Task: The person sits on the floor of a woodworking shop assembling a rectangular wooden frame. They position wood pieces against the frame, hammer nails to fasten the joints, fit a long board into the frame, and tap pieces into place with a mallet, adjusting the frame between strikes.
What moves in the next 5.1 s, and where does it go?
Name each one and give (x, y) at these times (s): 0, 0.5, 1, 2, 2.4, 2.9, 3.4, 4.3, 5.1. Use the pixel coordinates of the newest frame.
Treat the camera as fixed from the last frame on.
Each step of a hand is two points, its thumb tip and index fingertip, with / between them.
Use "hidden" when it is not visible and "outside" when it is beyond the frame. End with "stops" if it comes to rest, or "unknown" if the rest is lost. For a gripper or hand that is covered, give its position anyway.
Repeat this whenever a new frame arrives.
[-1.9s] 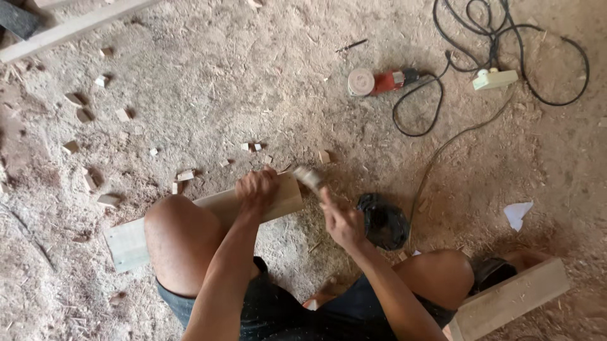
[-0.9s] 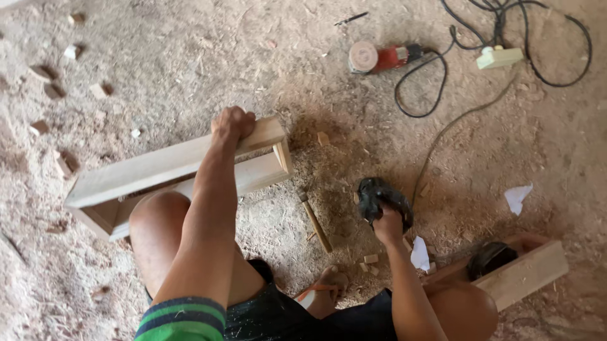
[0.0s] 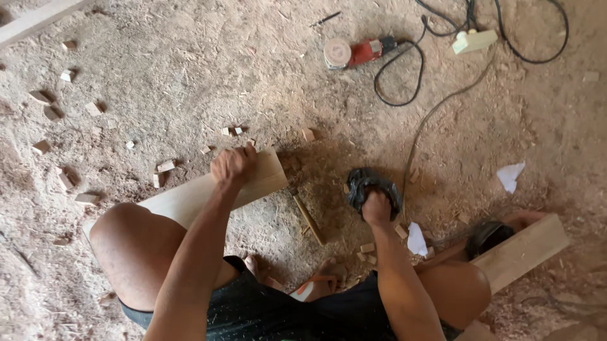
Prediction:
pale rectangular wooden frame: (190, 201) (191, 201) (197, 200) (190, 200) (183, 201) (180, 202) (186, 198) (185, 201) (174, 189)
wooden-handled claw hammer: (305, 213) (305, 213) (310, 205) (323, 185) (300, 192) (304, 191) (320, 193) (305, 181) (316, 199)
left hand: (249, 138)/(245, 162) (258, 152)/(257, 153) (293, 180)/(297, 177) (278, 181)/(279, 177) (280, 179)/(280, 173) (260, 167)/(260, 157) (252, 150)/(249, 154) (259, 148)/(250, 147) (237, 165)/(236, 153)
right hand: (364, 192)/(365, 192) (365, 193)/(370, 184) (302, 178)/(297, 180) (323, 203)/(324, 196) (310, 208)/(313, 212) (312, 210)/(321, 213) (314, 200)/(323, 200) (308, 194)/(320, 198) (320, 207)/(332, 221)

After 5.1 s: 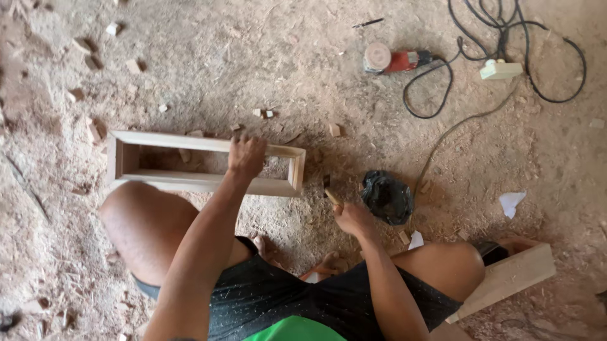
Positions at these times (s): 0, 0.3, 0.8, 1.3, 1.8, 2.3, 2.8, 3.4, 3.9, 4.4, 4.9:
pale rectangular wooden frame: (204, 164) (206, 158) (204, 159) (204, 158) (208, 166) (206, 166) (205, 169) (204, 169) (206, 164) (218, 180) (226, 180)
wooden-handled claw hammer: (333, 197) (332, 197) (331, 194) (331, 173) (332, 170) (325, 177) (314, 171) (326, 186) (326, 186) (332, 189) (334, 179)
left hand: (267, 152)/(267, 140) (267, 148)/(270, 133) (267, 153)/(269, 131) (249, 135)/(252, 131) (252, 144)/(253, 139) (253, 144)/(255, 140) (255, 140)/(255, 139) (252, 153)/(247, 146) (235, 192)/(231, 184) (255, 154)/(228, 168) (294, 137)/(286, 152)
right hand: (336, 205)/(345, 221) (334, 205)/(343, 214) (332, 203)/(341, 205) (334, 175)/(330, 175) (324, 170)/(320, 171) (323, 174)/(323, 169) (317, 174)/(317, 170) (331, 195)/(335, 197) (332, 198)/(335, 195) (337, 195)/(342, 191) (334, 194)/(340, 186)

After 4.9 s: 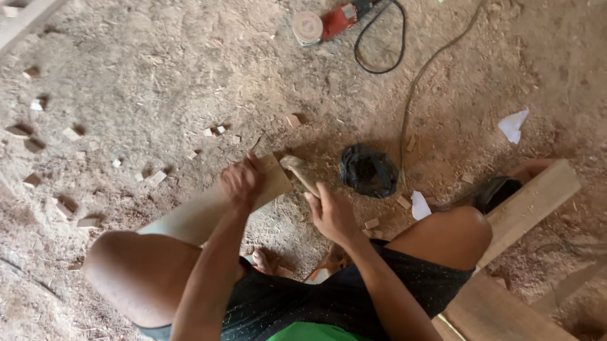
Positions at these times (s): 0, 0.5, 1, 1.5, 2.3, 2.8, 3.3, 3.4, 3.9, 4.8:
pale rectangular wooden frame: (199, 216) (202, 209) (205, 209) (199, 217) (176, 186) (175, 188) (174, 193) (180, 193) (227, 203) (252, 190)
wooden-handled claw hammer: (303, 178) (287, 168) (285, 169) (315, 172) (312, 190) (318, 206) (318, 206) (318, 206) (318, 206) (310, 198)
left hand: (250, 149)/(252, 164) (251, 151)/(253, 160) (252, 152)/(252, 161) (271, 186)/(256, 150) (213, 135)/(208, 134) (211, 134)/(205, 122) (209, 154)/(210, 142) (214, 162)/(215, 150) (237, 185)/(233, 177) (276, 143)/(271, 141)
right hand: (307, 194)/(311, 183) (296, 186)/(295, 164) (298, 184)/(292, 161) (311, 184)/(317, 184) (315, 199)/(318, 206) (379, 156)/(380, 155) (363, 169)/(368, 178) (361, 168)/(368, 168) (373, 169)/(376, 171) (315, 202)/(320, 187)

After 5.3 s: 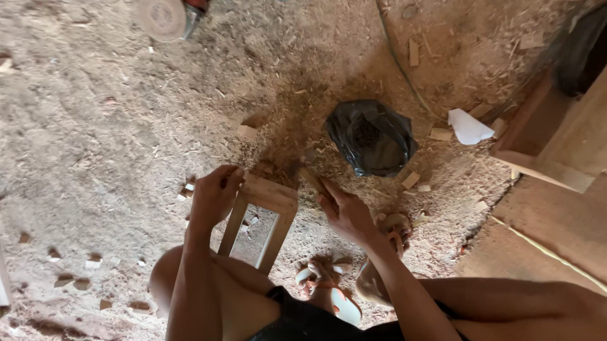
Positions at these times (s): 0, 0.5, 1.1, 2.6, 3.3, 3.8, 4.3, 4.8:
wooden-handled claw hammer: (314, 182) (310, 175) (298, 169) (298, 165) (283, 163) (314, 135) (300, 138) (272, 179)
left hand: (239, 172)/(240, 170) (249, 167)/(246, 165) (255, 170)/(256, 170) (258, 173)/(260, 173) (252, 179)/(256, 177) (261, 210)/(249, 196) (253, 204)/(247, 205) (251, 204)/(246, 207)
right hand: (321, 198)/(321, 178) (315, 197)/(319, 177) (304, 194)/(307, 172) (303, 189)/(306, 184) (300, 181)/(301, 180) (313, 168)/(311, 165) (313, 169)/(306, 169) (293, 190)/(290, 174)

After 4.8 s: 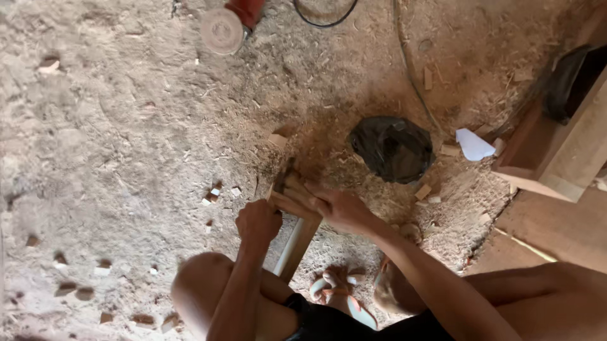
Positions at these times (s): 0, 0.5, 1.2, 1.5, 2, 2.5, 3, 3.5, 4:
pale rectangular wooden frame: (285, 237) (283, 242) (265, 271) (264, 275) (270, 254) (266, 252) (272, 252) (252, 252) outside
wooden-handled claw hammer: (299, 188) (311, 183) (350, 182) (352, 183) (350, 178) (347, 172) (350, 174) (344, 169) (340, 169)
left hand: (274, 213)/(268, 216) (279, 210)/(273, 207) (284, 199)/(269, 187) (296, 215)/(278, 198) (299, 251)/(280, 233) (285, 255)/(273, 245) (295, 259)/(272, 245) (279, 251)/(264, 244) outside
right hand: (318, 198)/(313, 185) (331, 197)/(322, 181) (371, 211)/(351, 184) (372, 211)/(355, 187) (374, 215)/(351, 185) (368, 203)/(345, 179) (371, 209)/(346, 181) (369, 204)/(343, 178) (367, 196)/(345, 175)

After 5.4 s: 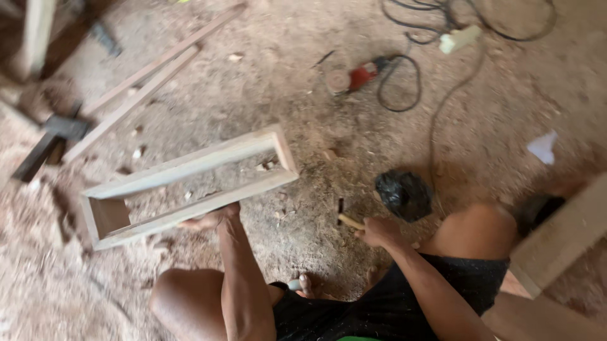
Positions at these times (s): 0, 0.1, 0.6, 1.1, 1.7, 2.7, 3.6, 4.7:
pale rectangular wooden frame: (190, 188) (197, 184) (231, 143) (219, 126) (202, 141) stops
wooden-handled claw hammer: (351, 222) (351, 221) (357, 227) (357, 227) (357, 227) (357, 227) (353, 223) (341, 207)
reddish rectangular wooden frame: (560, 237) (560, 237) (570, 237) (549, 229) outside (245, 237) (235, 213) (237, 221)
left hand: (165, 229)/(190, 198) (168, 222)/(192, 193) (199, 144)/(225, 134) (229, 117)/(230, 128) (240, 154)/(240, 151) (269, 242)/(270, 190) (246, 181)/(248, 181) (269, 194)/(258, 181)
right hand: (359, 234)/(368, 232) (363, 230)/(370, 223) (564, 250)/(586, 254) (550, 239)/(538, 253) (592, 209)/(603, 223) (359, 209)/(371, 212) (354, 226)/(363, 227) (344, 217)/(349, 209)

